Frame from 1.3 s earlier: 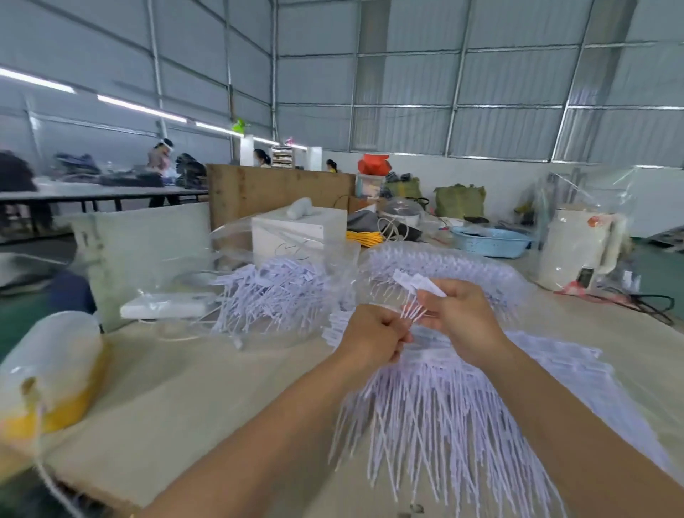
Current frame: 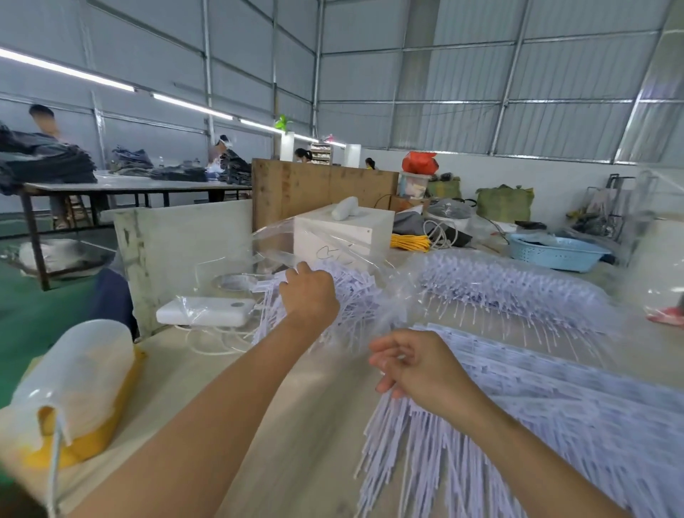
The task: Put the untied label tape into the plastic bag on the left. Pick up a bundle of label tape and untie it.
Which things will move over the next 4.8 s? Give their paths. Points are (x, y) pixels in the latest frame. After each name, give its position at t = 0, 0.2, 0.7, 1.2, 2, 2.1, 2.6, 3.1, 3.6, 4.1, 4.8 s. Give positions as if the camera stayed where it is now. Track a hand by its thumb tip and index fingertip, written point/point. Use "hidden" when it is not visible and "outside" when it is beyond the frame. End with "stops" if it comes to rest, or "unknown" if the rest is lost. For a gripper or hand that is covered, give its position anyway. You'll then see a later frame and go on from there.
bundle of white string label tags: hidden hidden (573, 421) outside (659, 422) (651, 415) (674, 422) (667, 418) (677, 422) (661, 414) (668, 420)
left hand: (326, 291)/(316, 284) (396, 311)/(395, 311) (561, 417)/(525, 377) (683, 426)/(674, 395) (660, 401)/(650, 428) (639, 391)/(657, 418) (683, 424)/(660, 369) (647, 398)/(659, 419) (637, 416)/(664, 422) (648, 397)/(633, 419) (608, 406)/(644, 407)
right hand: (380, 357)/(368, 352) (438, 363)/(429, 359) (675, 486)/(637, 459) outside outside outside (671, 396)/outside outside (671, 390)/(675, 393) (664, 401)/(653, 390) (678, 384)/(668, 381)

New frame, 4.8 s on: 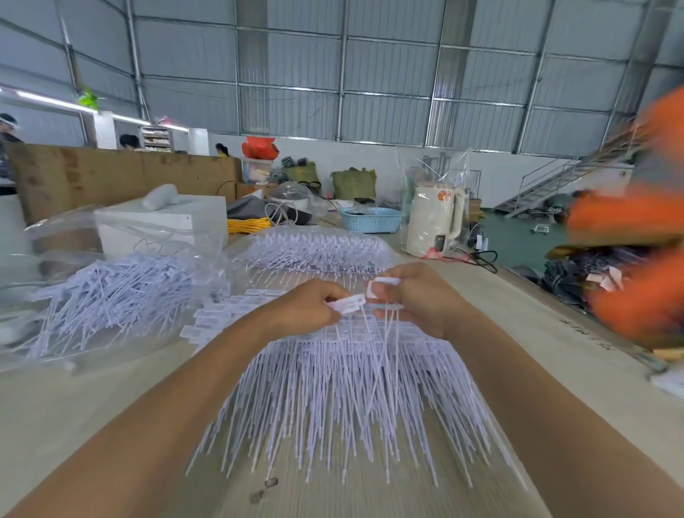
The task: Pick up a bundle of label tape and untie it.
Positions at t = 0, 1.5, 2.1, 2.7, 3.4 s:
bundle of white string label tags: (369, 311) (370, 294) (358, 293) (313, 292) (267, 304)
left hand: (339, 313)/(358, 308) (349, 273)/(350, 283) (364, 313)/(366, 329) (311, 310)/(314, 325) (244, 326)/(246, 344)
right hand: (369, 287)/(370, 287) (350, 273)/(353, 273) (353, 265)/(354, 263) (319, 278)/(313, 274) (269, 290)/(267, 288)

